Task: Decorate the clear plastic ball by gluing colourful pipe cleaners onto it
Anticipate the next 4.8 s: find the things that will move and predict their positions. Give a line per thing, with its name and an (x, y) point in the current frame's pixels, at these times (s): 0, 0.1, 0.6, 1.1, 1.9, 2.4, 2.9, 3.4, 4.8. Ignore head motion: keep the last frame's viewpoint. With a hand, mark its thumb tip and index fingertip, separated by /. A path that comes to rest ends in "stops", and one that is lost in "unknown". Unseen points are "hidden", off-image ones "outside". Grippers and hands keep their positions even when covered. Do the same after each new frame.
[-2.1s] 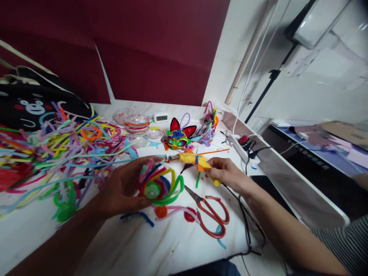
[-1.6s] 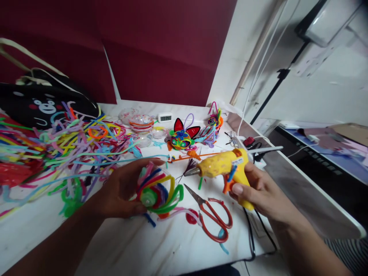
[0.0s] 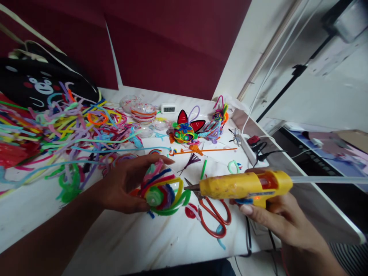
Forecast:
yellow hot glue gun: (248, 186) (249, 186) (251, 186) (254, 185) (256, 188) (224, 171) (209, 177) hidden (196, 173)
plastic half ball with multicoloured pipe cleaner face: (162, 190) (162, 190) (161, 190) (161, 190) (161, 192) (157, 184) (162, 184) (169, 189) (166, 156)
left hand: (153, 213)/(171, 162) (152, 216)/(171, 163) (152, 213)/(170, 165) (152, 209)/(168, 165) (151, 210)/(169, 165) (148, 200)/(159, 155) (153, 203)/(163, 158) (158, 204)/(172, 162) (159, 164)/(162, 149)
right hand: (240, 208)/(238, 190) (240, 207)/(239, 186) (239, 204)/(240, 184) (243, 205)/(240, 190) (246, 208)/(241, 191) (225, 190)/(232, 191) (215, 177)/(214, 175) (194, 190)/(191, 196) (174, 140)/(178, 139)

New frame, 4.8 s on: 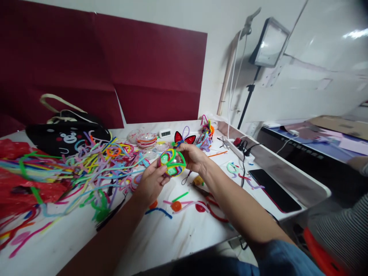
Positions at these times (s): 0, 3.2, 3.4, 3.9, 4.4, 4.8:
plastic half ball with multicoloured pipe cleaner face: (173, 163) (188, 139) (189, 137) (190, 138) (190, 141) (191, 144)
right hand: (175, 151)/(178, 150) (192, 124)/(195, 128) stops

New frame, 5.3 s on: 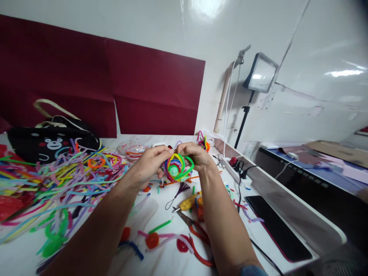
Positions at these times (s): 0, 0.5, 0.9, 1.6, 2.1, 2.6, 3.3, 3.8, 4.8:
plastic half ball with multicoloured pipe cleaner face: (178, 167) (176, 168) (176, 166) (173, 159) (168, 153) (164, 150) (165, 150) (167, 148) (151, 149)
left hand: (177, 153)/(173, 160) (177, 155)/(172, 161) (178, 154)/(171, 160) (168, 145)/(166, 150) (159, 143)/(158, 144) unknown
right hand: (182, 155)/(182, 157) (180, 157)/(181, 159) (180, 155)/(181, 157) (181, 136)/(175, 147) (180, 143)/(176, 146) (174, 154)/(171, 146) (174, 148)/(175, 145) (174, 143)/(176, 146) (203, 139)/(208, 138)

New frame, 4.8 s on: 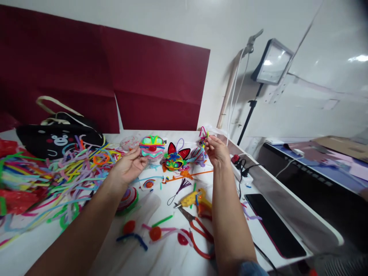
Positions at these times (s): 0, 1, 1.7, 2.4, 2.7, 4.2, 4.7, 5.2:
plastic half ball with multicoloured pipe cleaner face: (152, 148) (151, 149) (157, 151) (157, 151) (156, 151) (196, 143) (180, 159) (173, 166)
plastic half ball with pipe cleaner rings and green rim: (128, 199) (128, 199) (128, 199) (128, 199) (128, 199) (128, 199) (125, 200) (118, 180)
left hand: (141, 152)/(137, 146) (144, 155)/(140, 145) (148, 157)/(145, 150) (149, 158)/(149, 145) (149, 157)/(148, 146) (131, 154)/(134, 152) (130, 211)/(134, 192) (122, 185)/(123, 169)
right hand: (205, 138)/(210, 137) (163, 165)/(167, 161) (170, 156)/(174, 146) (150, 167)/(162, 142) (152, 166)/(162, 142) (186, 155)/(199, 138) (171, 172)/(185, 151) (166, 182)/(178, 158)

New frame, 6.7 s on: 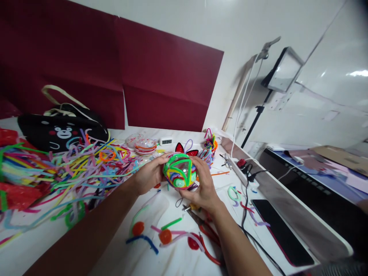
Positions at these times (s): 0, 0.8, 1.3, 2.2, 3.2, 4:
plastic half ball with multicoloured pipe cleaner face: (181, 172) (189, 175) (193, 187) (213, 159) (215, 156) (218, 161)
plastic half ball with pipe cleaner rings and green rim: (167, 166) (172, 159) stops
left hand: (170, 159)/(179, 154) (162, 151)/(176, 153) (159, 149)/(172, 150) (162, 150)/(174, 148) (161, 151)/(174, 149) (163, 150)/(174, 146)
right hand: (179, 188)/(189, 161) (183, 187)/(201, 159) (197, 191)/(210, 170) (206, 168)/(207, 150) (230, 161)/(200, 156) (238, 173)/(200, 164)

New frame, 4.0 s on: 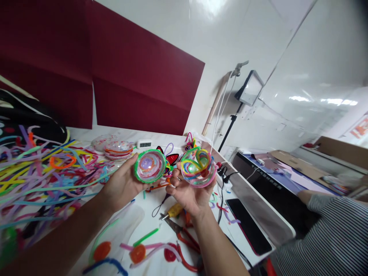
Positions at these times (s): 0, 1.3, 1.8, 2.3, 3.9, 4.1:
plastic half ball with multicoloured pipe cleaner face: (197, 166) (197, 171) (199, 177) (192, 178) (192, 164) (187, 163)
left hand: (140, 156)/(153, 151) (147, 158)/(159, 155) unknown
right hand: (216, 178)/(180, 170) (219, 182)/(178, 172) (206, 179)/(174, 179) (215, 192)/(170, 177) (210, 170)/(174, 169) (204, 168)/(172, 166)

